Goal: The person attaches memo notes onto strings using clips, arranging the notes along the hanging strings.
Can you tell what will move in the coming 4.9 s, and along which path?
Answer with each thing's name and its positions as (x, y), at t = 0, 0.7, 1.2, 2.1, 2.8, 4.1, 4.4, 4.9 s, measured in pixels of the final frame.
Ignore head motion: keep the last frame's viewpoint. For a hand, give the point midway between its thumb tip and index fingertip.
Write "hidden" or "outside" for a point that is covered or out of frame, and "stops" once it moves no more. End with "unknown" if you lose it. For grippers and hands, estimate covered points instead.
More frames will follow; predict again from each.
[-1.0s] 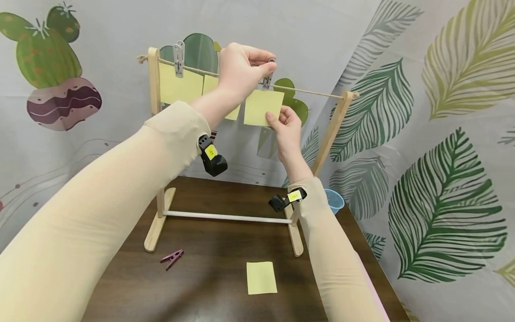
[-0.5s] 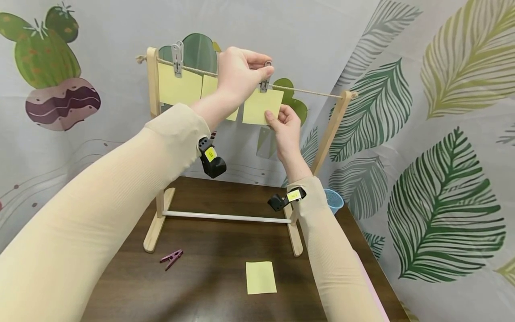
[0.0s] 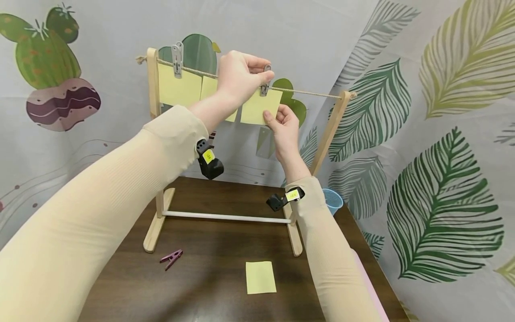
left hand: (273, 67) (273, 71) (271, 69) (251, 73) (216, 126) (188, 220) (190, 233) (182, 253)
right hand: (268, 108) (266, 108) (268, 112) (269, 132) (262, 169) (260, 247) (262, 259) (260, 264)

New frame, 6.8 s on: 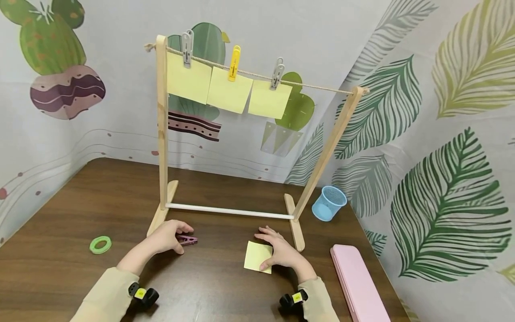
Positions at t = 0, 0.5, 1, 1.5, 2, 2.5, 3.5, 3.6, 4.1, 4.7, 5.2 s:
purple clothespin: (187, 240) (187, 240) (187, 240) (187, 241) (189, 241) (192, 236) (200, 225) (201, 225) (206, 222) (215, 211) (229, 204)
yellow memo note: (258, 258) (258, 256) (259, 256) (259, 256) (259, 255) (262, 257) (263, 257) (263, 257) (264, 257) (264, 257) (270, 252)
left hand: (188, 244) (184, 246) (183, 246) (183, 248) (186, 246) (191, 237) (199, 224) (201, 223) (210, 219) (221, 215) (236, 206)
right hand: (257, 252) (257, 255) (256, 254) (256, 255) (256, 254) (260, 257) (265, 256) (265, 256) (266, 254) (266, 253) (272, 248)

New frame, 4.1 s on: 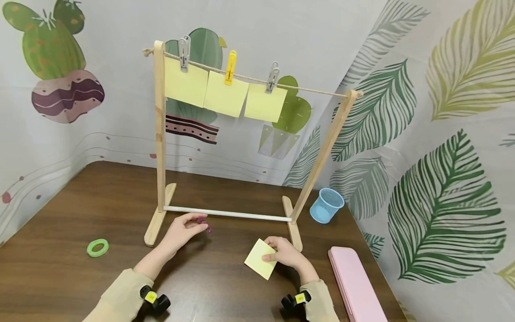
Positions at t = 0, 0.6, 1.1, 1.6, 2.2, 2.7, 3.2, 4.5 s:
purple clothespin: (204, 224) (212, 213) (227, 206) (253, 194) (284, 172) (311, 139) (332, 93) (319, 83)
yellow memo note: (262, 259) (262, 259) (267, 254) (276, 227) (293, 179) (301, 143) (303, 122) (307, 113)
left hand: (207, 221) (219, 217) (233, 208) (260, 197) (292, 174) (319, 142) (341, 94) (329, 67)
right hand: (263, 256) (264, 255) (269, 250) (281, 223) (298, 176) (307, 138) (311, 118) (315, 110)

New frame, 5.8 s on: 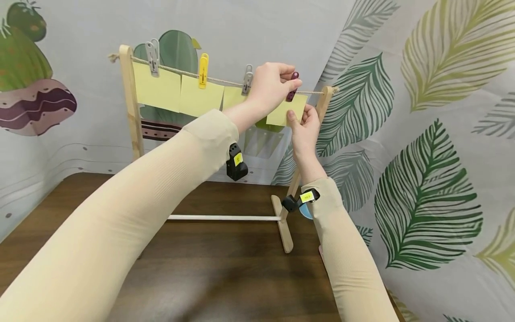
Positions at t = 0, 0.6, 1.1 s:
left hand: (300, 73) (298, 71) (285, 79)
right hand: (294, 106) (293, 110) (291, 117)

